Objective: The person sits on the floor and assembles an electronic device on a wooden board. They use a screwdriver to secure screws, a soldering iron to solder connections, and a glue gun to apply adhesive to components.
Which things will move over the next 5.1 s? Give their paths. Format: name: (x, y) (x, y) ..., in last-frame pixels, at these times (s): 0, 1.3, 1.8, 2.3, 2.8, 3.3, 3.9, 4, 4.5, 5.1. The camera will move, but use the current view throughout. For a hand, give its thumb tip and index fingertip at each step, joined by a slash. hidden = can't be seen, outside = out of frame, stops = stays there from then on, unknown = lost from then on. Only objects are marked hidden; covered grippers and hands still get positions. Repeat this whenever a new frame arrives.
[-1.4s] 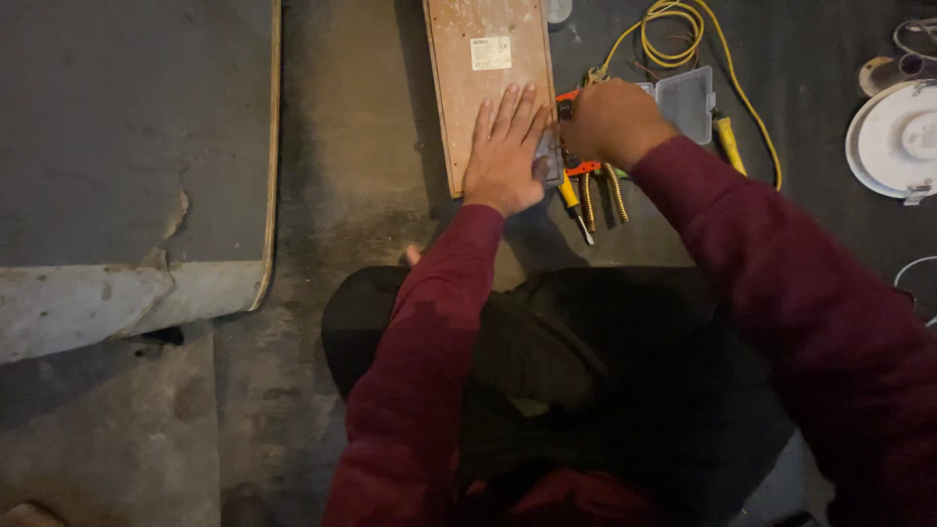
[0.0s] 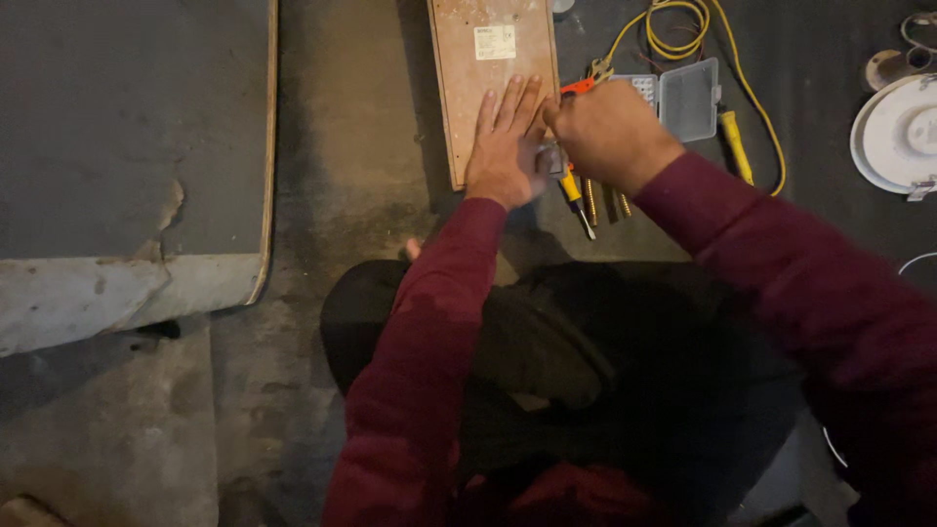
wooden speaker box: (495, 82) (490, 75) (495, 74) (491, 78) (485, 82) (496, 88) (504, 88) (506, 87) (529, 96) (496, 100)
orange audio module panel: (577, 97) (577, 97) (577, 97) (577, 97) (590, 130) (655, 87) (672, 95) stops
pliers with striped handles: (603, 190) (603, 190) (631, 136) (640, 130) (626, 138) stops
clear plastic bit case: (663, 104) (663, 104) (676, 99) (698, 92) stops
green precision screwdriver: (553, 123) (651, 179) (673, 167) stops
left hand: (545, 157)/(546, 96) (454, 120)/(428, 116) (455, 123)/(432, 114) (454, 126)/(432, 119) (434, 116)/(426, 132) (446, 110)/(435, 116) (488, 130)/(455, 118) (500, 136)/(444, 121) (532, 165)/(509, 152) (504, 130)/(442, 106)
right hand: (567, 129)/(561, 111) (610, 197)/(643, 170) (661, 167)/(684, 163) (622, 168)/(661, 135) (592, 164)/(617, 148) (665, 116)/(669, 127) (601, 131)/(592, 130) (573, 144)/(565, 144) (597, 159)/(611, 178) (584, 164)/(580, 158)

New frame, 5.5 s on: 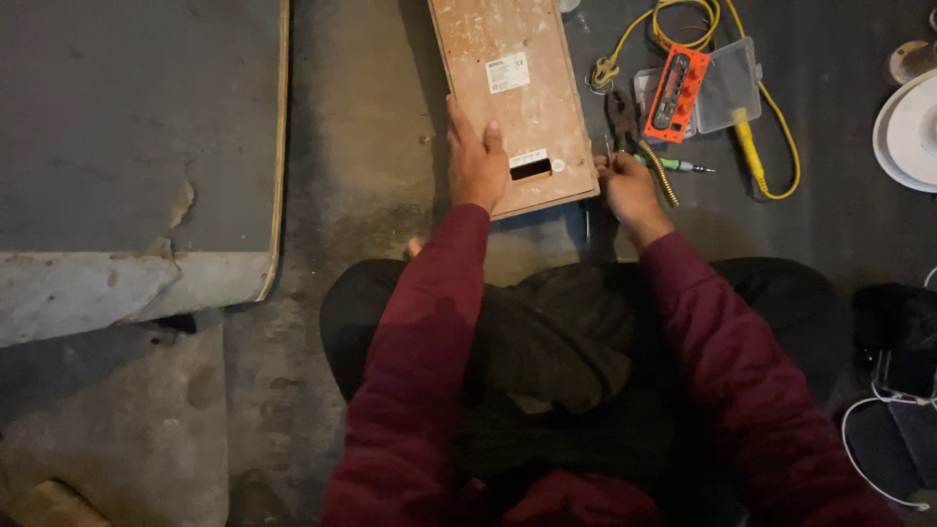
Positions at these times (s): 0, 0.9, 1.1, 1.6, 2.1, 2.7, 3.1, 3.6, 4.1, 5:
wooden speaker box: (514, 95) (516, 102) (516, 102) (516, 102) (516, 102) (514, 106) (516, 106) (530, 108) (555, 109) (556, 111)
red-handled screwdriver: (609, 155) (615, 167) (613, 164) (611, 163) (638, 134) (520, 185) (534, 179) (542, 182) (554, 186) (542, 195)
left hand: (494, 124)/(446, 97) (418, 156)/(416, 150) (409, 145)/(410, 140) (425, 123)/(420, 122) (442, 119)/(446, 117) (495, 182)/(497, 181) (493, 170)/(493, 164) (503, 209)/(492, 167) (536, 211)/(510, 167) (534, 212)/(510, 177)
right hand: (601, 169)/(591, 168) (599, 180)/(616, 175) (601, 172)/(615, 171) (601, 164)/(613, 171) (622, 129)/(627, 121) (502, 190)/(501, 169) (515, 181)/(518, 169) (522, 185)/(523, 174) (542, 195)/(541, 180) (534, 202)/(535, 189)

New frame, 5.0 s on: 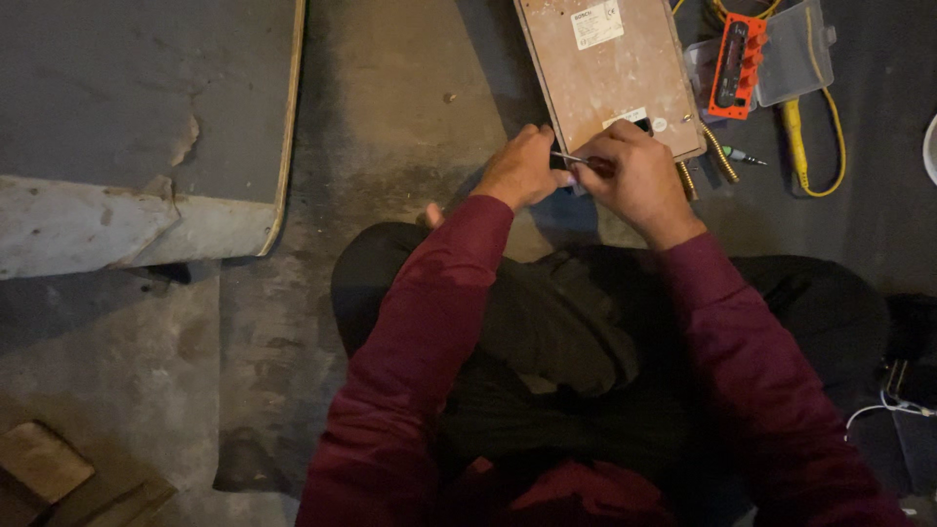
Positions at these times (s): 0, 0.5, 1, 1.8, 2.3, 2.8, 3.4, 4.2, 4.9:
wooden speaker box: (608, 73) (608, 77) (606, 78) (608, 82) (608, 84) (610, 86) stops
red-handled screwdriver: (589, 162) (601, 160) (639, 143) (619, 165) (613, 161) (627, 145) (618, 150) (611, 149) (607, 146)
left hand: (572, 181)/(549, 141) (575, 182)/(549, 135) (574, 183)/(551, 141) (577, 184)/(550, 142) (573, 176)/(540, 93) (571, 184)/(569, 80) stops
right hand: (578, 169)/(582, 154) (581, 169)/(587, 150) (624, 150)/(631, 133) (614, 172)/(609, 154) (601, 170)/(606, 151) (618, 149)/(626, 115) (607, 154)/(615, 119) (603, 158)/(604, 127) (605, 152)/(604, 116)

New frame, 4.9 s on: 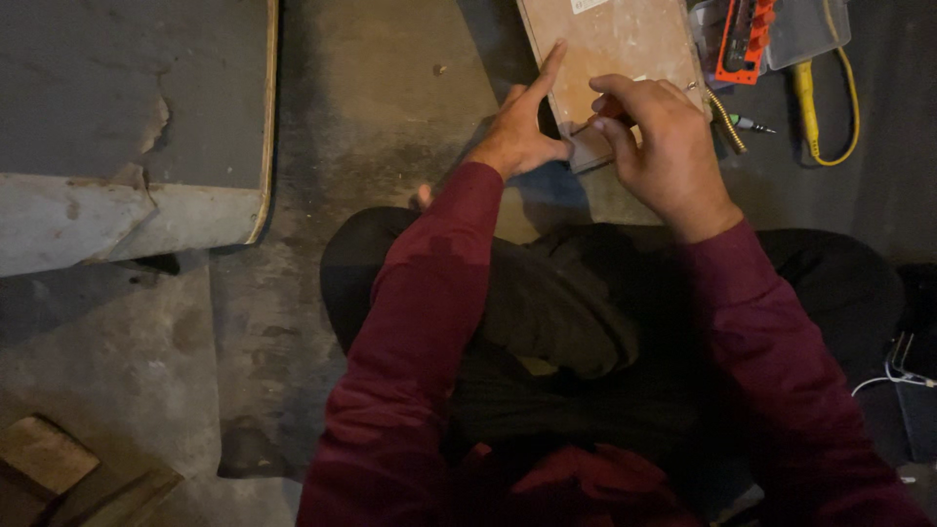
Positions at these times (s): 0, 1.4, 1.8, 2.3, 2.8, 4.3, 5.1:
red-handled screwdriver: (600, 116) (594, 125) (587, 121) (580, 121) (602, 115) (621, 113) (619, 110)
left hand: (571, 159)/(562, 41) (576, 159)/(565, 43) (577, 160)/(565, 42) (578, 158)/(573, 53) (564, 164)/(577, 54) (590, 150)/(561, 45) (575, 112)/(513, 45)
right hand: (598, 122)/(597, 83) (585, 117)/(589, 103) (589, 116)/(581, 97) (581, 126)/(580, 107) (609, 102)/(606, 73) (626, 102)/(627, 66) (622, 97)/(627, 63)

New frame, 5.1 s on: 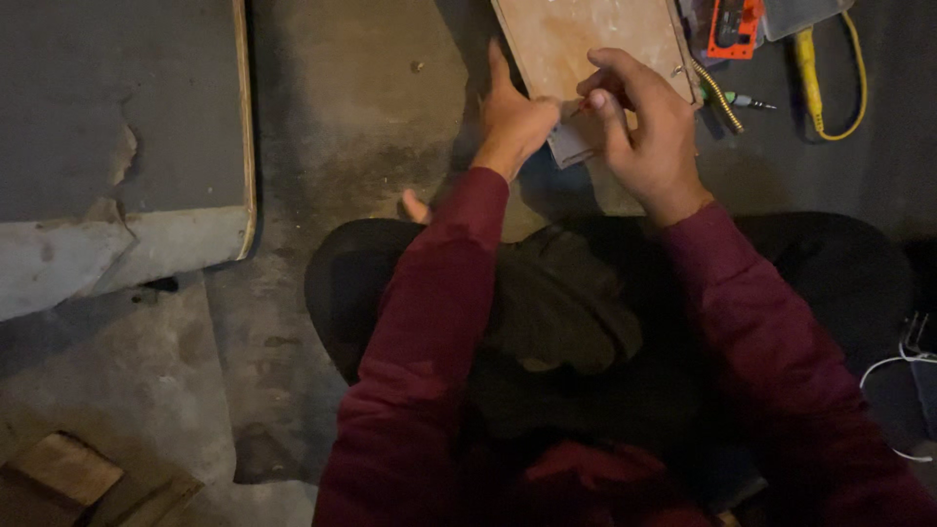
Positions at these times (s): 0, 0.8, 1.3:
right hand: (595, 88)/(598, 52) (588, 111)/(579, 83) (568, 117)/(585, 95)

